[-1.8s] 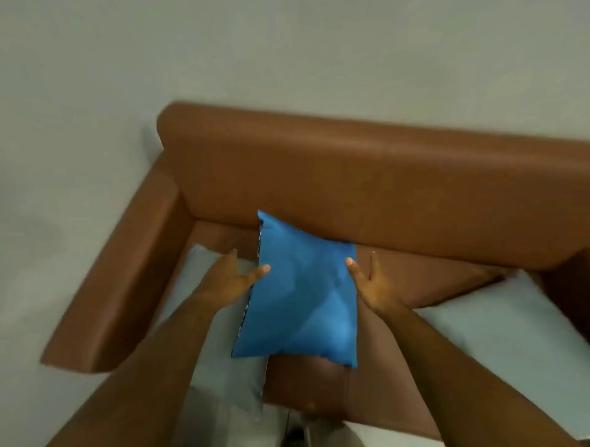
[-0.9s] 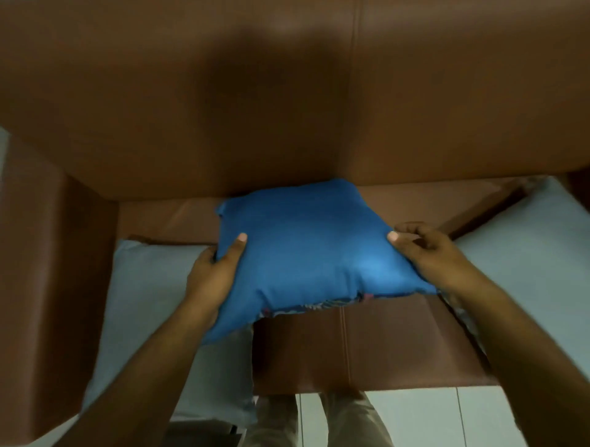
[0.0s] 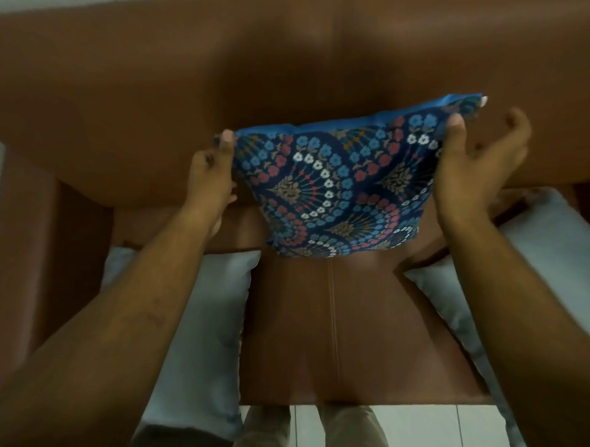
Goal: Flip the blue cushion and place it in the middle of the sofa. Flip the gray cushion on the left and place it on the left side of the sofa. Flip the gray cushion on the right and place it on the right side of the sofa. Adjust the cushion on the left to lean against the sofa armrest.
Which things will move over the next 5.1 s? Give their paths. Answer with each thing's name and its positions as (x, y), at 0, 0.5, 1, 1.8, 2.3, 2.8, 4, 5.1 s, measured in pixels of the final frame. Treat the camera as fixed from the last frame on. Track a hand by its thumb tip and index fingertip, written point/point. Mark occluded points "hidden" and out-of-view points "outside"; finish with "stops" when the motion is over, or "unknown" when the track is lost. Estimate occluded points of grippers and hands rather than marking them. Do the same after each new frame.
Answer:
blue cushion with fan pattern: (341, 184) (323, 179) stops
gray cushion with floral front: (194, 341) (176, 329) (163, 282) (162, 190) (159, 203) (159, 203) hidden (147, 191)
gray cushion with floral front: (525, 272) (525, 272) (525, 272) (525, 272) (525, 272) (525, 272) outside hidden
left hand: (229, 131)/(234, 156) (135, 326)/(105, 334) outside/(52, 289) outside (216, 312)/(197, 284) (450, 319)/(411, 288) outside (82, 236)/(35, 167)
right hand: (457, 115)/(503, 111) (199, 355)/(226, 332) (153, 251)/(197, 246) (116, 111)/(146, 128) (274, 241)/(281, 260) outside outside (139, 254)/(186, 215)

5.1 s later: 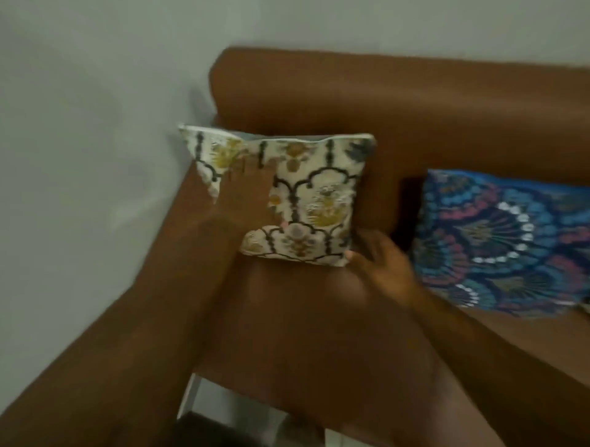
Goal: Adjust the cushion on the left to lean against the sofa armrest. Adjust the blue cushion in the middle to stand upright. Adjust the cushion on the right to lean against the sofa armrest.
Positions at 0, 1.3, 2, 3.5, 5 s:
blue cushion with fan pattern: (505, 244) (505, 244) (505, 244) (498, 222) outside
gray cushion with floral front: (286, 195) (264, 177) (254, 190) (325, 190) hidden
left hand: (284, 219)/(272, 158) (226, 202)/(199, 172) (218, 210)/(184, 165) (465, 254)/(415, 204) outside
right hand: (340, 248)/(362, 226) (251, 161)/(289, 141) (262, 174)/(295, 137) outside outside

